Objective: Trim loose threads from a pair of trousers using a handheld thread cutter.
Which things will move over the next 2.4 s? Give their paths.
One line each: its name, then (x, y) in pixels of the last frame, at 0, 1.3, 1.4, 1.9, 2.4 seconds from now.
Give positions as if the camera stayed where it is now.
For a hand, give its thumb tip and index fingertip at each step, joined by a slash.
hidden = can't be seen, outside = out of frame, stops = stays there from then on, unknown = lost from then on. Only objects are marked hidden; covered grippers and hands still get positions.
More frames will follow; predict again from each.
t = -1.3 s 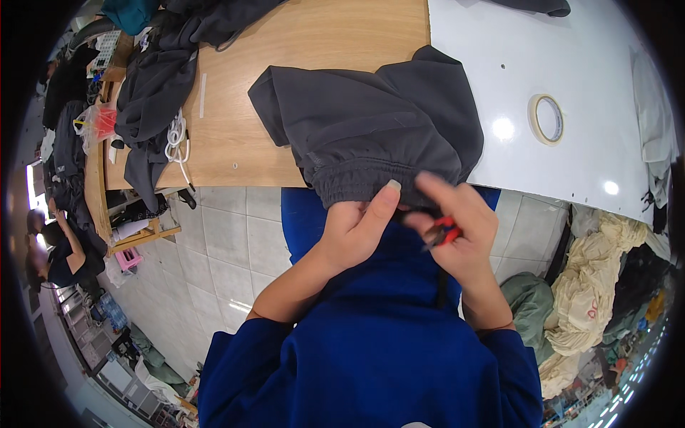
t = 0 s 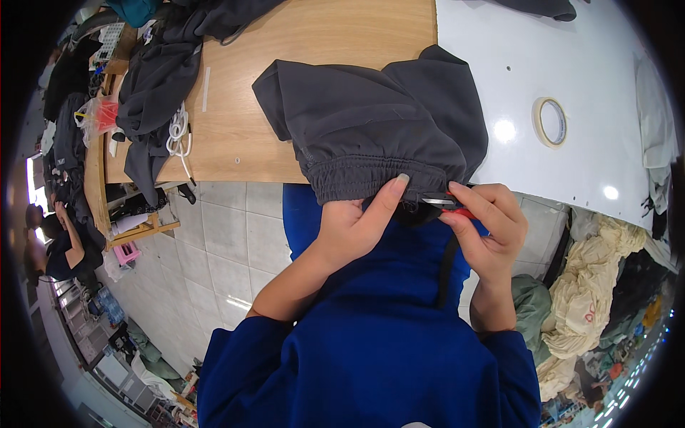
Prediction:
red thread cutter: (454, 208) (446, 213) (445, 211) (437, 266) (441, 202)
left hand: (398, 184)/(407, 168) (404, 188)/(409, 173) (404, 188)/(410, 173) (372, 187)/(395, 167) (384, 181)/(401, 168)
right hand: (438, 221)/(454, 190) (434, 226)/(449, 196) (435, 225)/(450, 196) (408, 250)/(436, 215) (428, 214)/(440, 175)

